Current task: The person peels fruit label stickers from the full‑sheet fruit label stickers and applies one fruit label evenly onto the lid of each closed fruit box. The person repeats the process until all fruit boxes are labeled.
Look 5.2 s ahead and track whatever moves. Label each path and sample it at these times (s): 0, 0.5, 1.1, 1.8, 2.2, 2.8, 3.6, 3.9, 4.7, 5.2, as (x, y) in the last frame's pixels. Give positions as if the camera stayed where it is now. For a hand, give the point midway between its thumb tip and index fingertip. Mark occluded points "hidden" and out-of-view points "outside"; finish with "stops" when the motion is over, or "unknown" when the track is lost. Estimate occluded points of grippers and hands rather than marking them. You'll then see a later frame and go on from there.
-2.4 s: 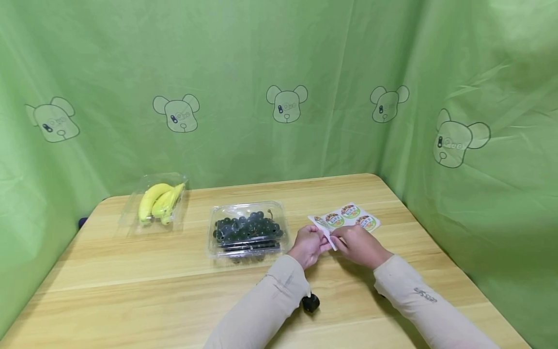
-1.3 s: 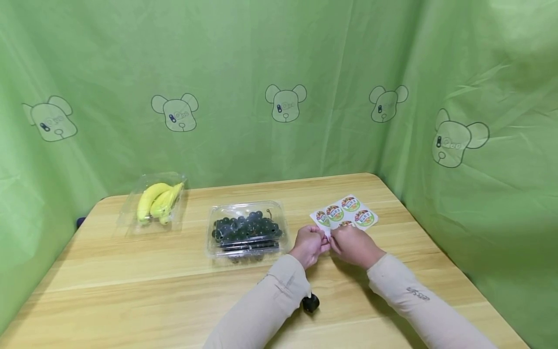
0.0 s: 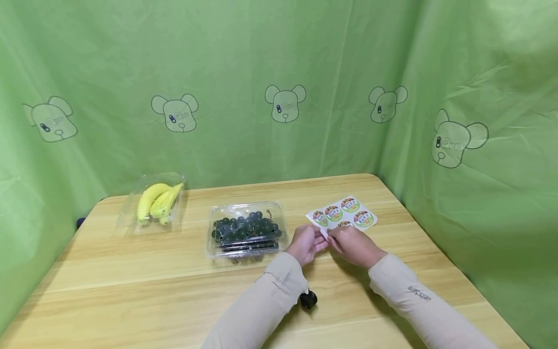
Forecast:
round colorful fruit label sticker: hidden (333, 235) (332, 235) (335, 235) (337, 233) (340, 230) (345, 227) (346, 227) (350, 224) (351, 223)
right hand: (342, 240) (345, 238) (350, 236) (353, 235) (356, 233) (360, 230) (366, 225) (369, 224) (377, 223) (378, 221)

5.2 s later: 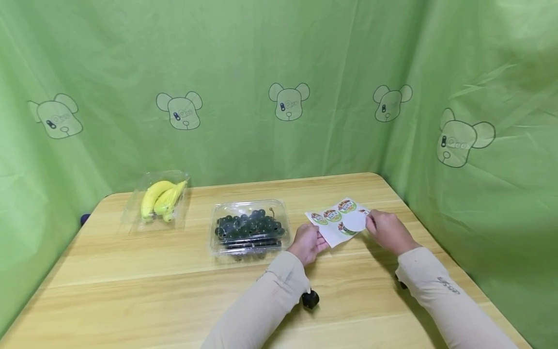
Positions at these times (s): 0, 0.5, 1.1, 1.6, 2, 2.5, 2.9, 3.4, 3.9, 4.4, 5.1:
round colorful fruit label sticker: (354, 222) (352, 222) (353, 216) (350, 216) (349, 216) (348, 215) (347, 215) (346, 214) (342, 219) stops
left hand: (333, 224) (334, 225) (331, 224) (335, 222) (336, 221) (338, 218) (339, 210) (344, 209) (340, 206) (338, 206) (342, 212)
right hand: (382, 220) (380, 221) (381, 220) (375, 216) (375, 214) (374, 213) (373, 213) (369, 213) stops

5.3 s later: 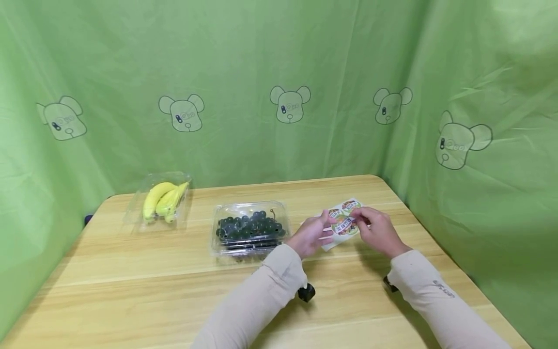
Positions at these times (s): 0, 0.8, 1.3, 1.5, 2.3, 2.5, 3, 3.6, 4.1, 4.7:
round colorful fruit label sticker: (344, 224) (345, 215) (342, 209) (341, 211) (337, 214) (337, 212) (336, 212) (330, 210) (320, 207) (306, 204)
left hand: (346, 215) (345, 213) (345, 212) (347, 214) (343, 208) (342, 206) (339, 205) (334, 205) (325, 204) (312, 203)
right hand: (368, 218) (364, 208) (360, 211) (359, 212) (356, 212) (356, 209) (356, 210) (350, 207) (341, 204) (328, 201)

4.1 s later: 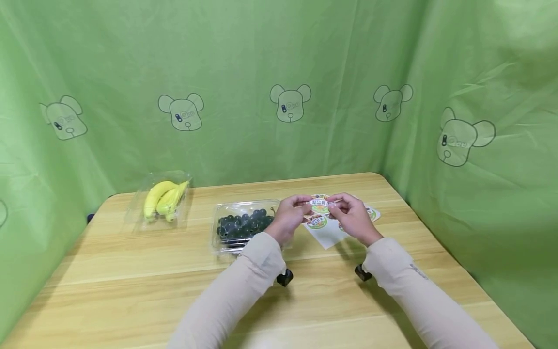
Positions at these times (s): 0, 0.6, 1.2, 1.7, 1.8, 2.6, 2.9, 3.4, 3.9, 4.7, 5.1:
round colorful fruit label sticker: (320, 206) (306, 202) (293, 204) (283, 206) (280, 207) (266, 211) (262, 215) (258, 216) stops
left hand: (325, 202) (312, 202) (299, 202) (289, 206) (287, 207) (273, 211) (268, 214) (264, 215) stops
right hand: (341, 203) (328, 199) (316, 200) (306, 204) (303, 204) (289, 209) (284, 212) (279, 212) stops

